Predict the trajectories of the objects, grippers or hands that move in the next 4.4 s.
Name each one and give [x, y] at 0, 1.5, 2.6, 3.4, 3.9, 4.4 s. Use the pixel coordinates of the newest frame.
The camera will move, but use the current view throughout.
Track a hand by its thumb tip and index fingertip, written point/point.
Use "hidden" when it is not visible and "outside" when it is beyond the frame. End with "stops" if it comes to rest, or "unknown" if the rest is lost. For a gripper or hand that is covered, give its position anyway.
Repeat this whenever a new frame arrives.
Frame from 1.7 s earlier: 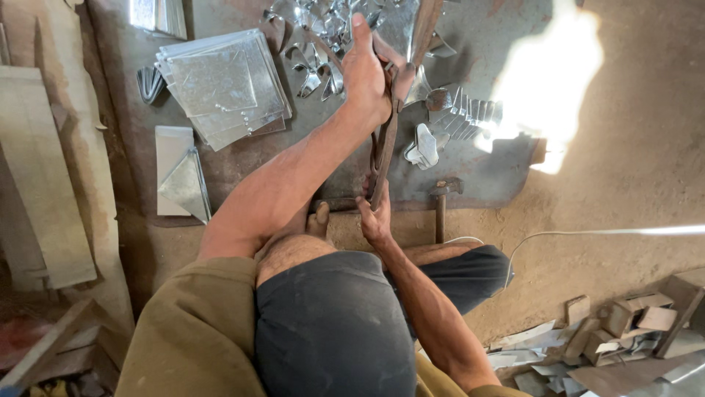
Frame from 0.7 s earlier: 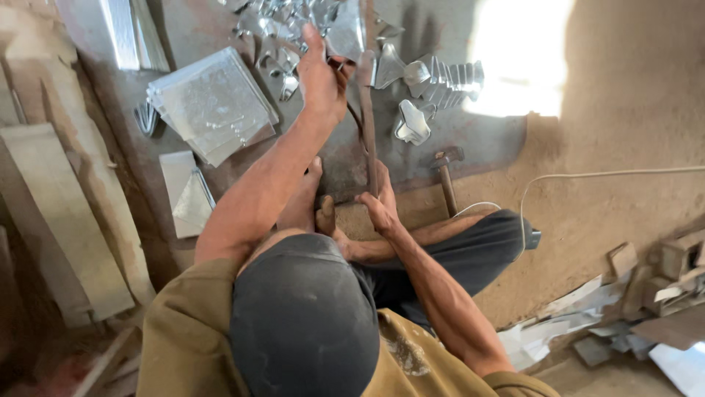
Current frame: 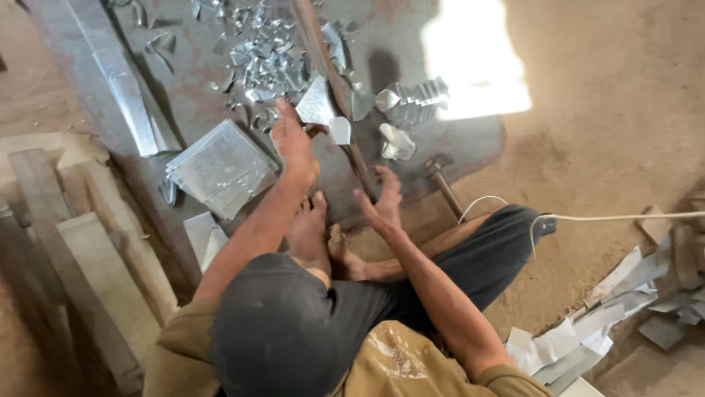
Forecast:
large rusty metal shears: [336, 94] [346, 113] [344, 99] [350, 114] stops
galvanized metal sheet: [222, 168] [224, 162] [283, 38] [300, 49] [322, 64] [324, 63]
left hand: [277, 99]/[304, 112] [240, 184]/[191, 145] [298, 47]/[295, 48] [289, 46]/[287, 42] [309, 57]/[308, 65] [309, 58]/[312, 62]
right hand: [357, 189]/[376, 166] [349, 181]/[351, 172] [359, 190]/[367, 160] [371, 241]/[374, 222] [374, 239]/[373, 238] [368, 227]/[370, 207]

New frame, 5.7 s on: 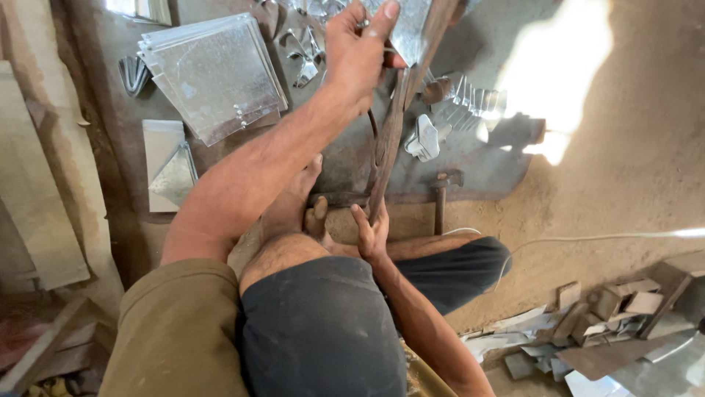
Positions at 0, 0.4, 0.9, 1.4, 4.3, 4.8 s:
left hand: [392, 7]/[392, 26] [390, 13]/[391, 36] [391, 14]/[382, 39] [389, 27]/[382, 49] unknown
right hand: [354, 206]/[376, 179] [358, 200]/[370, 178] [363, 207]/[374, 182] [355, 200]/[377, 172] [361, 210]/[374, 178] [366, 199]/[379, 178]

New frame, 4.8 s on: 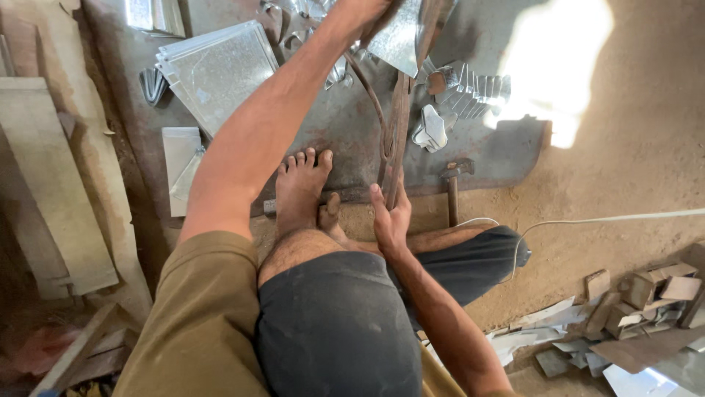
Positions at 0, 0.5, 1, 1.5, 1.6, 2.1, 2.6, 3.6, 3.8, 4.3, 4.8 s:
large rusty metal shears: [404, 88] [404, 97] [405, 88] [401, 100] [401, 99] [407, 93] [409, 97] [404, 97] [405, 99] [400, 101] [400, 103]
galvanized metal sheet: hidden [409, 41] [408, 33] [409, 43] [408, 42] [386, 36] [398, 49] [382, 43] [386, 45] [383, 48] [379, 52]
right hand: [378, 190]/[389, 170] [391, 187]/[395, 163] [383, 188]/[392, 164] [369, 185]/[388, 163] [373, 186]/[390, 163] [371, 240]/[374, 218] [402, 237]/[385, 214] [377, 221]/[366, 207] [389, 235]/[371, 217] [368, 217]/[373, 195] [371, 220]/[378, 196]

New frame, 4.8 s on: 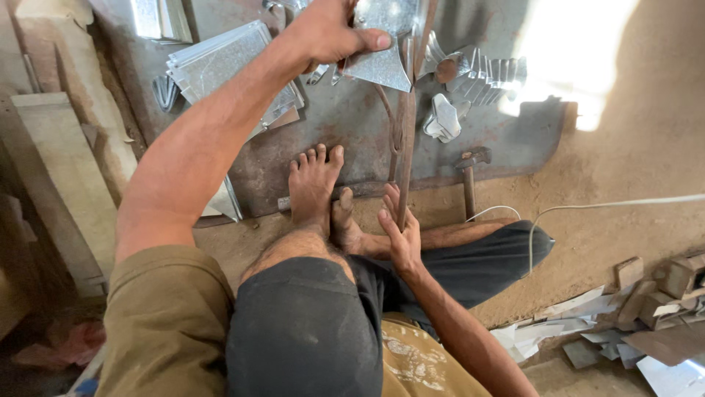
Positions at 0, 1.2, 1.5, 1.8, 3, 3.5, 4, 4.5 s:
large rusty metal shears: [409, 94] [401, 25] [397, 24] [410, 85] [408, 45] [410, 80] [411, 89] [409, 89]
galvanized metal sheet: [383, 44] outside [361, 36] [393, 141] outside outside [398, 7] [398, 8]
left hand: [386, 40]/[372, 37] outside [357, 50]/[345, 10] [394, 151]/[399, 107] outside outside outside outside
right hand: [384, 214]/[390, 190] [379, 160]/[387, 154] [371, 156]/[382, 155] [389, 169]/[421, 141] [385, 143]/[418, 115] [383, 206]/[384, 202] [385, 211]/[385, 205] [380, 203]/[396, 178]

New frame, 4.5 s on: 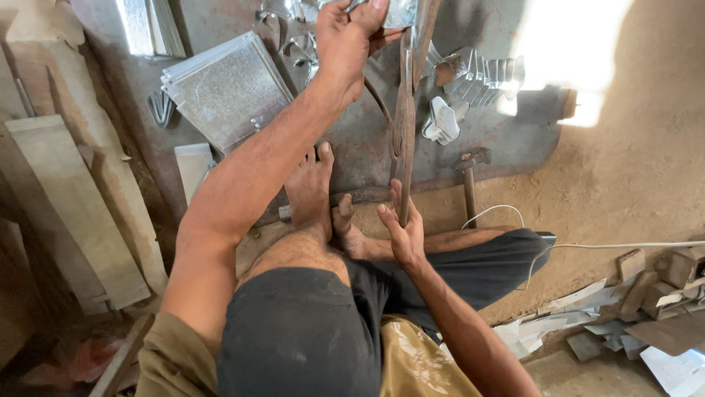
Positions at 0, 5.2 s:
right hand: [382, 210]/[397, 183] [387, 213]/[402, 169]

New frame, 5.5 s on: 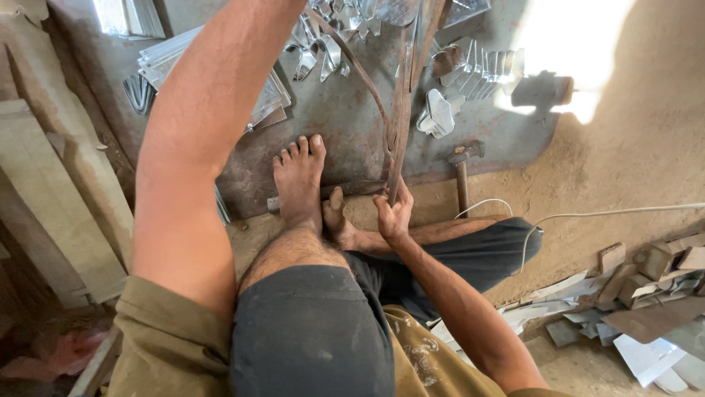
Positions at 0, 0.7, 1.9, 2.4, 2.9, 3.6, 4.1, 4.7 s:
large rusty metal shears: [405, 88] [404, 59] [409, 56] [410, 72] [412, 66] [416, 68] [420, 65] [414, 70]
galvanized metal sheet: hidden hidden [396, 8] hidden hidden [412, 4] stops
right hand: [378, 198]/[391, 161] [378, 188]/[389, 157] [378, 191]/[386, 170] [381, 190]/[380, 174] [379, 194]/[384, 173] [384, 190]/[393, 166] [373, 181]/[395, 155] [371, 178]/[387, 155]

